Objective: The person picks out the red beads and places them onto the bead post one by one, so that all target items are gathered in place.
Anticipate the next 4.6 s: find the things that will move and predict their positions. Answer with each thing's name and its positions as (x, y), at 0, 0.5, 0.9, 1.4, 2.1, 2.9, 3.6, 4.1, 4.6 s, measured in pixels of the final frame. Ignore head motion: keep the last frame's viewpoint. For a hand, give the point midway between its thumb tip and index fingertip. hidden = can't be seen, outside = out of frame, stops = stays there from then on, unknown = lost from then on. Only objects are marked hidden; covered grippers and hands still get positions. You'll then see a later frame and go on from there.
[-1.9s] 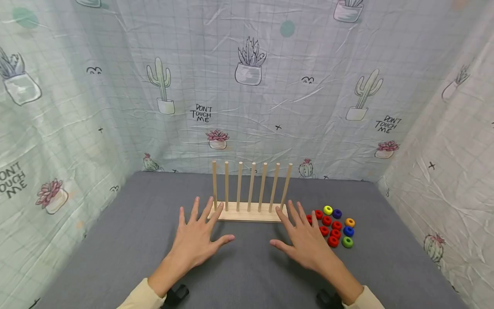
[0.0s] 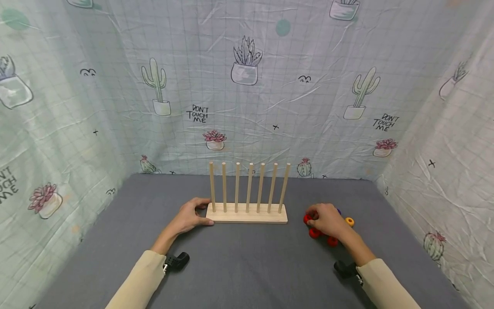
red bead: (307, 219) (307, 219) (307, 218) (304, 213) (297, 207) (286, 202) (278, 196) (270, 187) (264, 178)
right hand: (306, 220) (305, 220) (305, 218) (302, 215) (294, 210) (284, 204) (275, 198) (268, 191) (262, 181)

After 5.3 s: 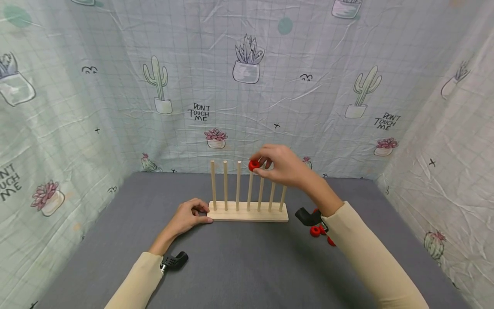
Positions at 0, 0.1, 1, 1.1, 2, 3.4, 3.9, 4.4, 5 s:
red bead: (254, 166) (252, 163) (235, 157) (235, 157) (222, 157) (215, 158) stops
right hand: (252, 168) (249, 166) (232, 159) (232, 158) (219, 159) (210, 160) stops

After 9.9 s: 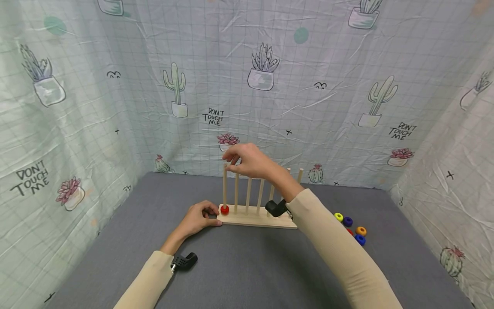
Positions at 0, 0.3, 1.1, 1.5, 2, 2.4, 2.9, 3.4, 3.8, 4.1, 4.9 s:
right hand: (223, 165) (227, 162) (236, 172) (245, 185) (259, 200) (268, 207) (289, 212) (309, 218) (318, 229) (322, 235) (322, 241)

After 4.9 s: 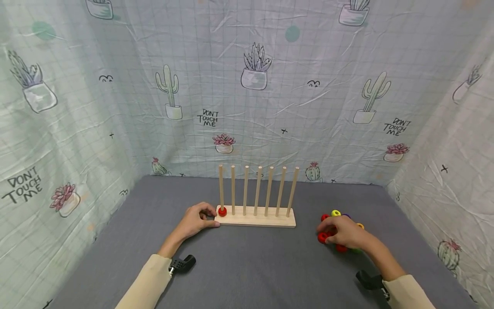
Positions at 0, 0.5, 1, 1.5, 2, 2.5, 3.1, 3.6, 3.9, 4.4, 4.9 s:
red bead: (323, 238) (322, 236) (320, 230) (317, 227) (311, 223) (304, 220) (296, 218) (293, 216) (289, 216) (285, 216) (278, 215)
right hand: (320, 240) (320, 238) (318, 232) (314, 229) (309, 225) (301, 221) (294, 219) (290, 217) (287, 217) (282, 217) (275, 216)

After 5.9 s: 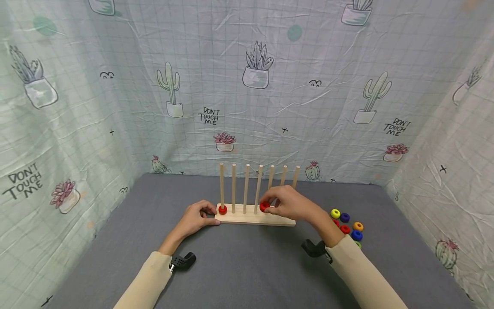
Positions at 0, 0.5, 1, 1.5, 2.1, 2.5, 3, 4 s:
red bead: (264, 207) (257, 203) (253, 202) (248, 197) (240, 191) (237, 181) (230, 171) (223, 159)
right hand: (260, 210) (254, 206) (249, 204) (245, 200) (237, 193) (233, 184) (227, 172) (220, 160)

